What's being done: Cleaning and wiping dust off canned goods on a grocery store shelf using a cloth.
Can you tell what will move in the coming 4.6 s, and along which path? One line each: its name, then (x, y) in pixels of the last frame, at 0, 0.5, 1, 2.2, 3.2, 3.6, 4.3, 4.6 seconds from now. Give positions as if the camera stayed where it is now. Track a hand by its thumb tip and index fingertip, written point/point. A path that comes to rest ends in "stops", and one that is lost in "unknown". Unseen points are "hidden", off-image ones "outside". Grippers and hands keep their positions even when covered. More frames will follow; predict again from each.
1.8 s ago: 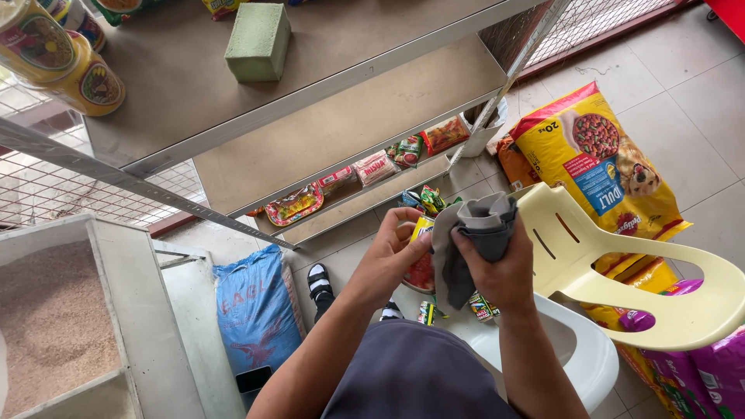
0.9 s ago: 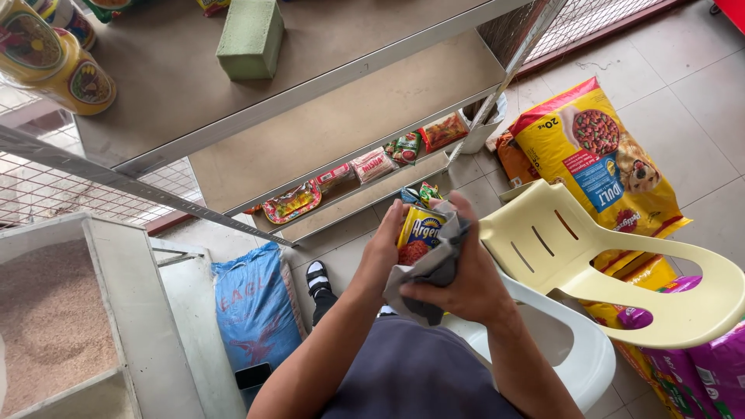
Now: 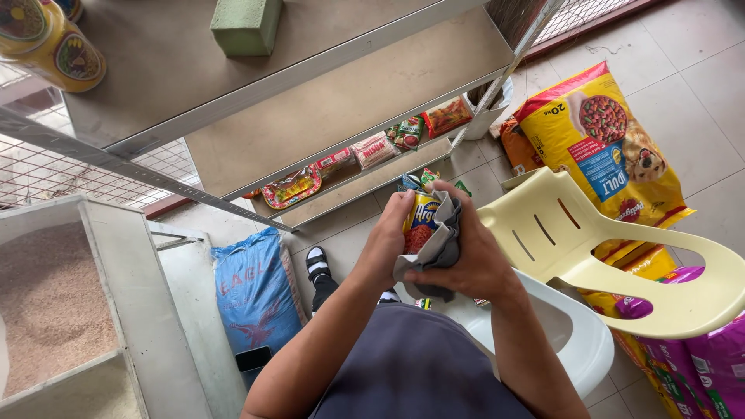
yellow Argentina food can: (421, 222) (426, 232) (428, 224) (434, 260) (417, 259) (466, 286) (505, 287) (495, 250)
grey cleaning cloth: (436, 247) (468, 221) (471, 217) (480, 266) (433, 300) (502, 311) (538, 329) (523, 280)
left hand: (406, 192)/(425, 200) (425, 194)/(443, 202) (419, 188)/(443, 192) (449, 269)/(462, 248) (407, 294)/(445, 259) (456, 315)/(489, 285) (493, 320)/(537, 291) (484, 275)/(530, 253)
right hand: (411, 274)/(441, 183) (445, 222)/(469, 182) (445, 215)/(482, 174) (477, 251)/(498, 235) (433, 297)/(454, 272) (497, 304)/(521, 288) (523, 331)/(554, 307) (514, 280)/(545, 265)

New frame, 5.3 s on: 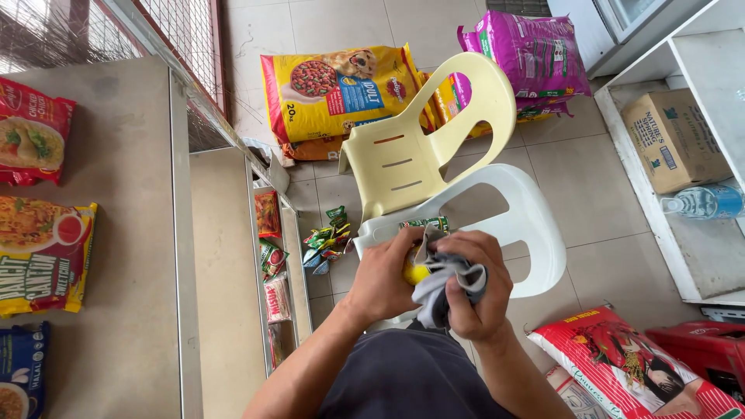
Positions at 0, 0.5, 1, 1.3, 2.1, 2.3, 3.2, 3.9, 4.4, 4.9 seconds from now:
yellow Argentina food can: (416, 269) (422, 258) (418, 246) (415, 242) (418, 215) (405, 213) (385, 246) (396, 231) (453, 222) (461, 243)
grey cleaning cloth: (448, 285) (480, 277) (464, 267) (460, 258) (457, 218) (445, 221) (413, 257) (429, 242) (508, 226) (508, 243)
left hand: (433, 283)/(423, 231) (435, 288)/(429, 232) (442, 273)/(429, 215) (443, 258)/(424, 210) (444, 235)/(426, 187) (433, 230)/(413, 184) (406, 263)/(395, 217) (423, 249)/(407, 208) (472, 234)/(451, 192) (482, 244)/(458, 214)
right hand: (449, 273)/(443, 246) (487, 275)/(475, 243) (466, 275)/(456, 240) (460, 257)/(452, 227) (459, 212)/(452, 188) (451, 203)/(438, 186) (418, 242)/(411, 222) (432, 225)/(424, 209) (530, 214)/(499, 188) (508, 228)/(482, 212)

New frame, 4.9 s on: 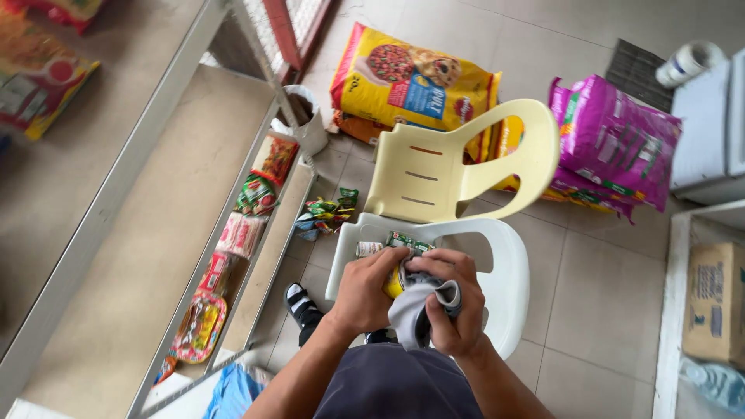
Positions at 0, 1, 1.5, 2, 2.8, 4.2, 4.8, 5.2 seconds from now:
yellow Argentina food can: (395, 280) (380, 294) (378, 294) (381, 290) (379, 295) (231, 332) (204, 362) (241, 368)
grey cleaning cloth: (421, 305) (421, 309) (405, 314) (418, 309) (419, 338) (214, 411) outside outside
left hand: (414, 295)/(408, 253) (399, 303)/(385, 263) (397, 298)/(385, 260) (399, 304)/(382, 262) (397, 310)/(381, 267) (254, 354)/(238, 304) (228, 387)/(219, 332) (258, 395)/(256, 338)
right hand: (429, 291)/(419, 262) (424, 304)/(406, 273) (405, 312)/(396, 276) (421, 307)/(402, 276) (418, 337)/(398, 306) (210, 417)/(220, 372) outside/(166, 404) outside/(235, 381)

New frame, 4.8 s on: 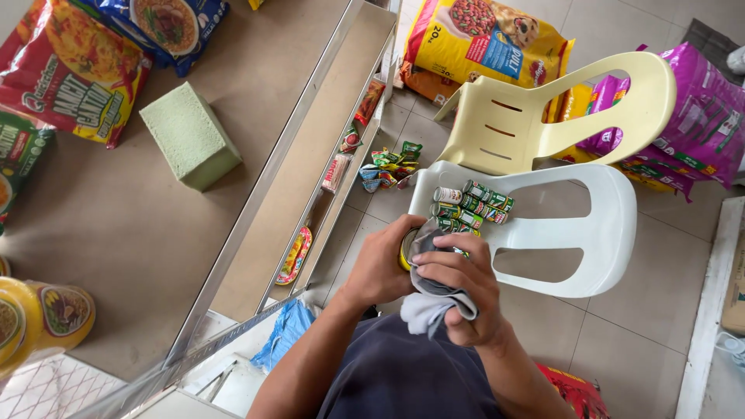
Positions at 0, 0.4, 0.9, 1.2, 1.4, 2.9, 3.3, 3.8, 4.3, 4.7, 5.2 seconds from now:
yellow Argentina food can: (409, 251) (446, 257) (472, 267) (462, 265) (455, 258) (503, 212) (515, 211) (519, 199) (533, 203) (536, 216) (535, 219)
grey cleaning cloth: (435, 293) (484, 291) (512, 309) (508, 297) (491, 293) (570, 204) (590, 209) (598, 224) (611, 233) (605, 228) (608, 227)
left hand: (430, 275)/(428, 224) (462, 281)/(462, 232) (484, 295)/(495, 244) (475, 289)/(481, 238) (473, 284)/(472, 233) (531, 228)/(508, 187) (547, 228)/(524, 182) (536, 220)/(525, 174) (545, 224)/(539, 178) (551, 225)/(549, 182) (560, 235)/(545, 188)
right hand: (449, 310)/(424, 267) (504, 292)/(479, 255) (530, 318)/(503, 275) (527, 300)/(500, 262) (508, 294)/(482, 259) (590, 189)/(546, 180) (625, 207)/(560, 186) (634, 226)/(572, 200) (646, 236)/(583, 212) (633, 233)/(572, 205) (629, 217)/(578, 194)

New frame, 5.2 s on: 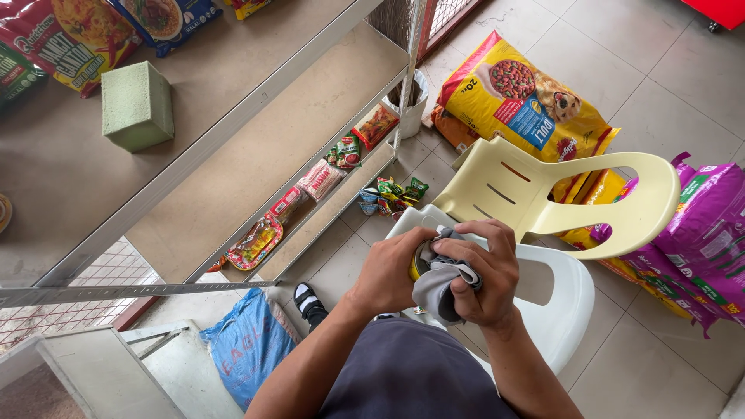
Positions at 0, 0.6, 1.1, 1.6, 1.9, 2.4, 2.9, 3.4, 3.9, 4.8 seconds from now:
yellow Argentina food can: (419, 263) (438, 275) (432, 272) (393, 248) (381, 239) (381, 240) (383, 240) (393, 232) (396, 243) (402, 250)
grey cleaning cloth: (443, 283) (459, 302) (452, 291) (394, 259) (358, 264) (358, 266) (371, 259) (380, 250) (396, 246) (408, 260)
left hand: (440, 287)/(436, 236) (458, 299)/(460, 250) (441, 299)/(465, 252) (397, 275)/(423, 231) (376, 269)/(411, 232) (375, 268)/(409, 231) (383, 272)/(415, 234) (392, 268)/(428, 227) (400, 275)/(439, 239) (405, 276)/(429, 235)
right hand: (452, 276)/(439, 245) (473, 302)/(458, 264) (468, 301)/(465, 260) (399, 254)/(417, 236) (359, 261)/(379, 243) (364, 260)/(383, 244) (376, 252)/(394, 239) (385, 248)/(403, 231) (398, 253)/(418, 227) (437, 274)/(428, 237)

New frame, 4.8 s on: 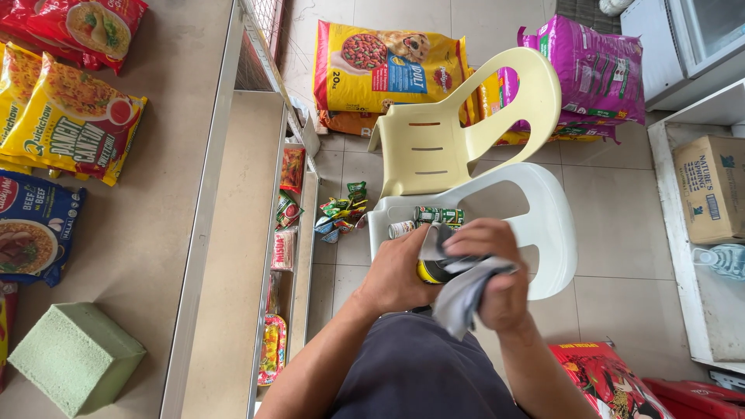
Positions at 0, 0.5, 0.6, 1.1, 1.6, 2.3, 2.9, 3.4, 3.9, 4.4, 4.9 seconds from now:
yellow Argentina food can: (430, 269) (451, 260) (463, 252) (499, 234) (487, 243) (488, 242) (475, 270) (472, 271) hidden hidden hidden
grey cleaning cloth: (464, 283) (485, 275) (500, 271) (554, 247) (565, 244) (564, 225) (517, 280) (544, 302) (518, 288) (526, 280) (525, 278)
left hand: (450, 288)/(440, 239) (467, 275)/(460, 227) (471, 263)/(468, 224) (519, 247)/(497, 207) (516, 253)/(484, 215) (515, 251)/(483, 219) (507, 265)/(476, 227) (509, 285)/(476, 243) (504, 272)/(477, 234) (502, 258)/(485, 226) (509, 265)/(480, 229)
right hand: (509, 280)/(455, 247) (509, 243)/(474, 238) (528, 243)/(486, 238) (576, 223)/(530, 222) (610, 225)/(533, 234) (603, 191)/(526, 213) (524, 309)/(503, 258) (545, 297)/(520, 276) (529, 300)/(506, 273) (543, 290)/(515, 264) (531, 282)/(509, 244)

